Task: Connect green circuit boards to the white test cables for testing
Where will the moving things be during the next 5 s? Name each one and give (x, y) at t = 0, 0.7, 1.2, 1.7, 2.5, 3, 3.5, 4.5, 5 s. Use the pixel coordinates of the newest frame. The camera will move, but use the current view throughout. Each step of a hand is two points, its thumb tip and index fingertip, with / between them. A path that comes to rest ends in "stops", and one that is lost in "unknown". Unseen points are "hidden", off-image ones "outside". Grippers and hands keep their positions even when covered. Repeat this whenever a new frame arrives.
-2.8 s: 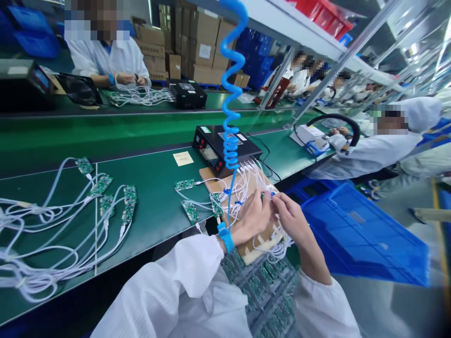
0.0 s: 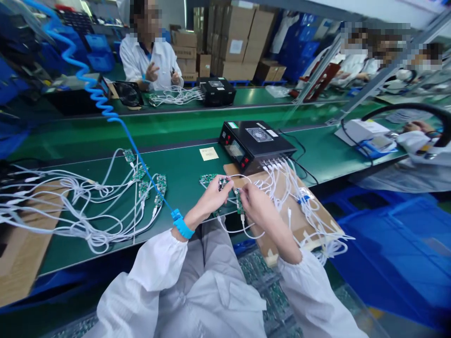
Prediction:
green circuit board: (223, 183) (251, 187) (239, 182) (228, 178) (204, 198) hidden hidden (210, 174) (201, 173)
green circuit board: (238, 200) (256, 189) (247, 189) (243, 190) (206, 200) hidden hidden hidden hidden
green circuit board: (214, 205) (214, 205) (214, 205) (214, 205) (214, 204) (224, 189) (234, 188) (223, 188) (217, 183)
white test cable: (263, 210) (263, 220) (256, 213) (265, 203) (264, 202) (265, 203) (250, 215) (264, 204) (264, 204)
left hand: (233, 180)/(232, 180) (258, 184)/(263, 185) (239, 172)/(246, 176) (238, 174)/(234, 172) (214, 199)/(210, 191) (228, 187)/(229, 182) (239, 186)/(237, 181) (217, 167)/(215, 169) (207, 166)/(207, 169)
right hand: (240, 191)/(241, 196) (258, 188)/(258, 200) (257, 203)/(259, 214) (246, 206)/(241, 202) (216, 197)/(217, 196) (231, 190)/(233, 201) (241, 189)/(240, 199) (224, 199)/(223, 206) (221, 191)/(220, 198)

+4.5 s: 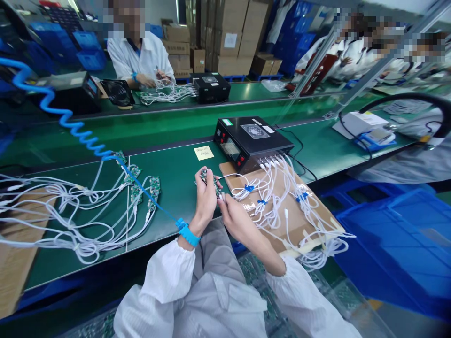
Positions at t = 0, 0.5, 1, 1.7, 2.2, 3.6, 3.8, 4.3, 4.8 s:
green circuit board: (204, 176) (194, 175) (191, 177) (170, 169) hidden hidden hidden hidden hidden
green circuit board: (218, 189) (210, 184) (206, 184) (181, 179) hidden hidden hidden hidden hidden
green circuit board: hidden hidden hidden (199, 180) (200, 166) (199, 165) (195, 162) (195, 151) (205, 162)
white test cable: (247, 189) (247, 189) (247, 189) (247, 189) (238, 192) (244, 200) (242, 200) (236, 194) (240, 199)
left hand: (210, 168)/(209, 170) (200, 167)/(200, 170) (194, 169)/(199, 174) (174, 161)/(176, 165) (205, 159)/(205, 156) (200, 158)/(196, 159) (199, 154)/(194, 156) (196, 141)/(194, 145) (219, 157)/(215, 162)
right hand: (219, 201)/(218, 207) (215, 192)/(215, 200) (212, 194)/(211, 198) (192, 192)/(200, 186) (209, 163)/(215, 172) (212, 176)/(214, 174) (213, 175)/(214, 174) (211, 165)/(214, 163) (214, 168)/(216, 171)

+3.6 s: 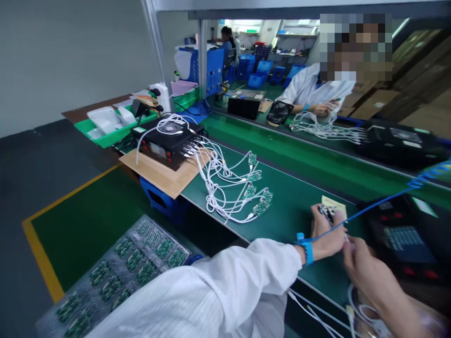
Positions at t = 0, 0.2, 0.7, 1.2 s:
green circuit board: (327, 215) (328, 209) (338, 200) (375, 230)
white test cable: (363, 310) (360, 306) (363, 293) (365, 304)
left hand: (341, 212)/(328, 206) (345, 208)/(330, 203) (355, 193)/(343, 194) (415, 246)/(391, 241)
right hand: (338, 240)/(334, 237) (342, 241)/(338, 238) (358, 232)/(357, 232) (357, 237)/(350, 239)

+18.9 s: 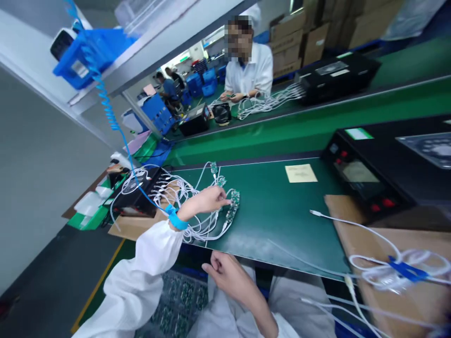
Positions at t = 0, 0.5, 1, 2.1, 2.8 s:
green circuit board: (233, 205) (228, 210) (220, 209) (224, 201) (227, 201)
left hand: (233, 202)/(228, 200) (232, 203)/(232, 204) (223, 198)/(223, 198) (216, 191)/(211, 201) (216, 194)/(214, 201)
right hand: (204, 264)/(215, 271) (234, 208)/(233, 209) (225, 195)/(218, 206) (215, 191)/(215, 206) (216, 193)/(210, 202)

